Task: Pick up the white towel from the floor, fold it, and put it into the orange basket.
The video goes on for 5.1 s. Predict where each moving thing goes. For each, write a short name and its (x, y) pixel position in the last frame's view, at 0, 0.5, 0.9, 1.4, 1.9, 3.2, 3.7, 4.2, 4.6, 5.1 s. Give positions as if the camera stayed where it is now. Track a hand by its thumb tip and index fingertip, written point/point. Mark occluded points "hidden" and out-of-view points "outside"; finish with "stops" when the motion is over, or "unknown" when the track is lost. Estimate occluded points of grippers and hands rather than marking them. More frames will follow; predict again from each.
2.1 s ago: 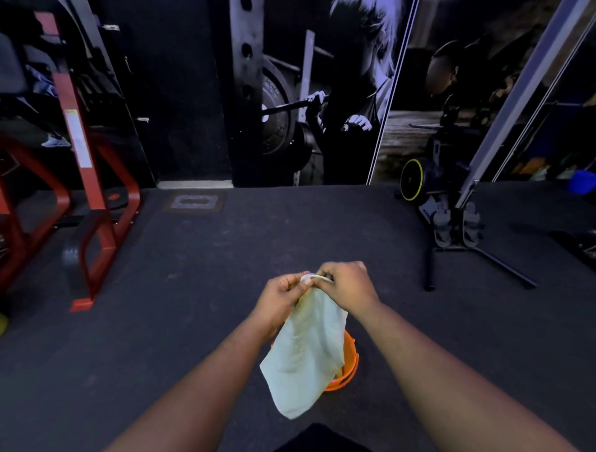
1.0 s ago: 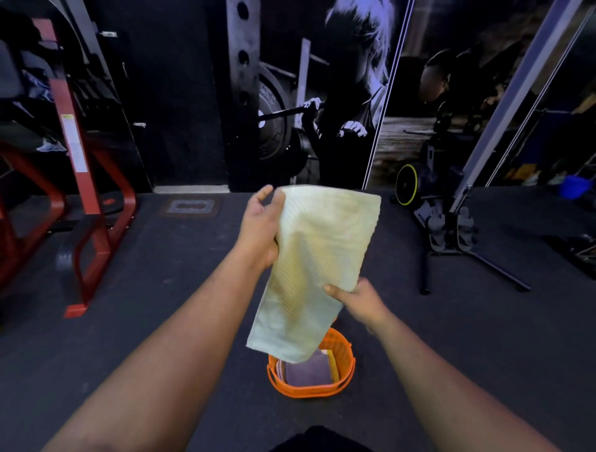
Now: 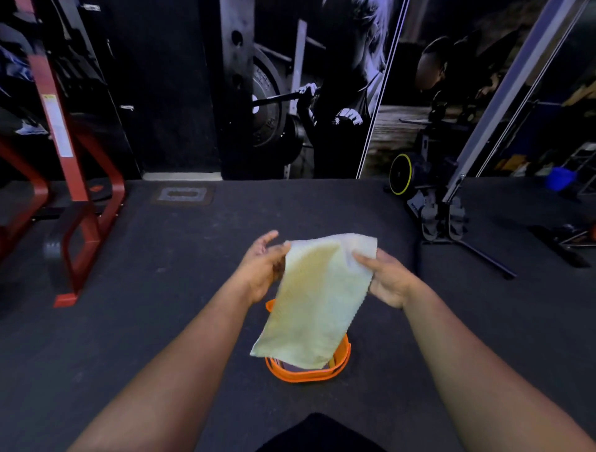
pale yellowish-white towel: (317, 298) (325, 296) (321, 295) (310, 284) (313, 287) (312, 314) (322, 321) (304, 341) (304, 353) (305, 351)
left hand: (287, 244)/(279, 234) (291, 250)/(277, 237) (297, 245)/(278, 230) (290, 242)/(283, 225) (284, 253)/(281, 242) (288, 304)/(282, 295) unknown
right hand: (351, 260)/(346, 253) (348, 281)/(357, 258) (351, 275)/(360, 245) (357, 261)/(365, 238) (357, 254)/(357, 245) (333, 307)/(332, 296) (340, 316)/(331, 315) (320, 346)/(316, 347) (309, 357)/(311, 346) (314, 357)/(318, 347)

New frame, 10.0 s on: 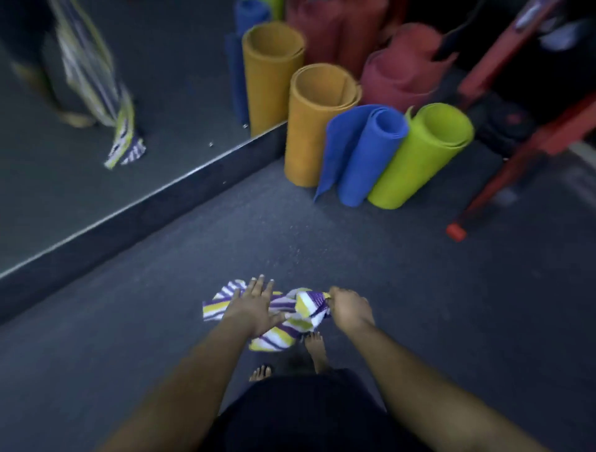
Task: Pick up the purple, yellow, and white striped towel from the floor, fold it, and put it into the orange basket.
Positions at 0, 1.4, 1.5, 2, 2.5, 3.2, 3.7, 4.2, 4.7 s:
purple, yellow and white striped towel: (284, 315) outside outside hidden hidden outside outside outside outside
left hand: (292, 313)/(273, 276) outside outside outside outside unknown

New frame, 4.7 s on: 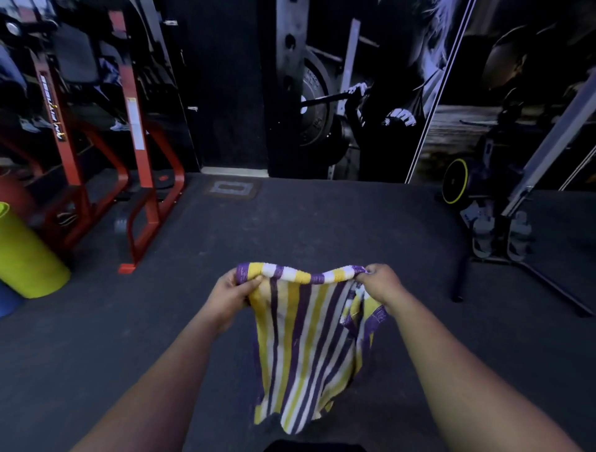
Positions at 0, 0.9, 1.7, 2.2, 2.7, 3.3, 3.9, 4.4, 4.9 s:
purple, yellow and white striped towel: (305, 340) (280, 318) (297, 333) (308, 334) (295, 314) (311, 312) (334, 291) (316, 308) (306, 294)
left hand: (263, 279)/(261, 278) (279, 266)/(279, 251) (281, 263)/(287, 259) (295, 266)/(304, 264) (255, 240)/(263, 243) (303, 252)/(300, 235) (286, 190)/(300, 196) (290, 255)/(297, 251) (268, 233)/(278, 235)
right hand: (359, 279)/(362, 282) (319, 272)/(314, 254) (297, 278)/(303, 263) (300, 255)/(305, 262) (339, 296)/(363, 292) (355, 237)/(372, 228) (368, 220)/(370, 209) (385, 216)/(366, 224) (360, 232)/(352, 237)

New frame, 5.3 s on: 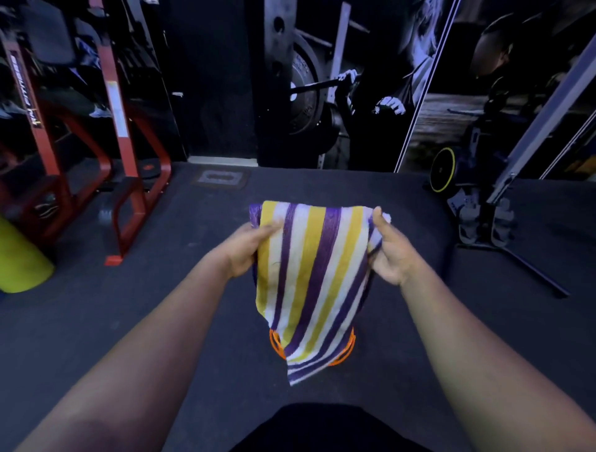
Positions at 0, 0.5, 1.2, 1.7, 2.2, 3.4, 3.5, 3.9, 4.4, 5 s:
purple, yellow and white striped towel: (312, 280) (304, 267) (313, 266) (310, 217) (283, 295) (272, 231) (278, 209) (295, 233) (318, 247) (314, 307)
left hand: (284, 228)/(287, 234) (279, 201)/(263, 210) (272, 219)/(268, 213) (254, 126)/(281, 144) (250, 243)/(252, 249) (235, 205)/(233, 202) (235, 177)/(235, 178) (261, 219)/(259, 218) (294, 247)/(288, 250) (293, 313)/(292, 312)
right hand: (356, 222)/(346, 235) (362, 215)/(358, 220) (370, 225)/(365, 213) (347, 234)/(346, 226) (339, 238)/(328, 250) (320, 212)/(327, 207) (318, 197)/(332, 188) (334, 215)/(341, 217) (347, 257)/(349, 254) (333, 315)/(338, 311)

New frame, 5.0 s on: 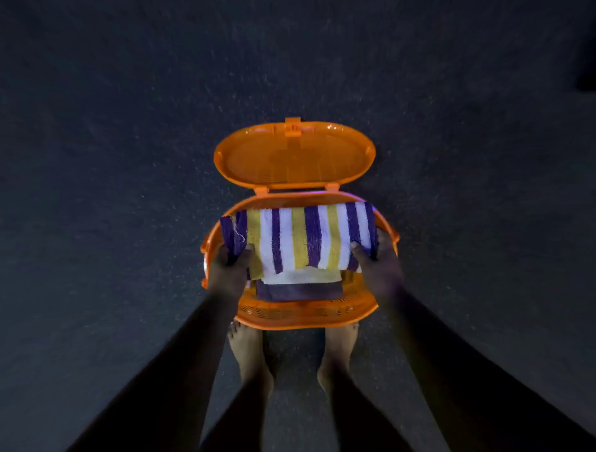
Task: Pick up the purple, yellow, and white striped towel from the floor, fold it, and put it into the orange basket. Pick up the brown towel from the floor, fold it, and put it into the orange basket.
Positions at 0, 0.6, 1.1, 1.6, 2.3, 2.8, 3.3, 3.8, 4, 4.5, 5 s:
purple, yellow and white striped towel: (300, 240) (299, 268) (311, 261) stops
left hand: (251, 251)/(248, 248) (291, 271)/(277, 250) (293, 281)/(275, 254) outside/(357, 431) unknown
right hand: (350, 249)/(360, 231) (307, 267)/(320, 243) (312, 276)/(328, 251) outside unknown

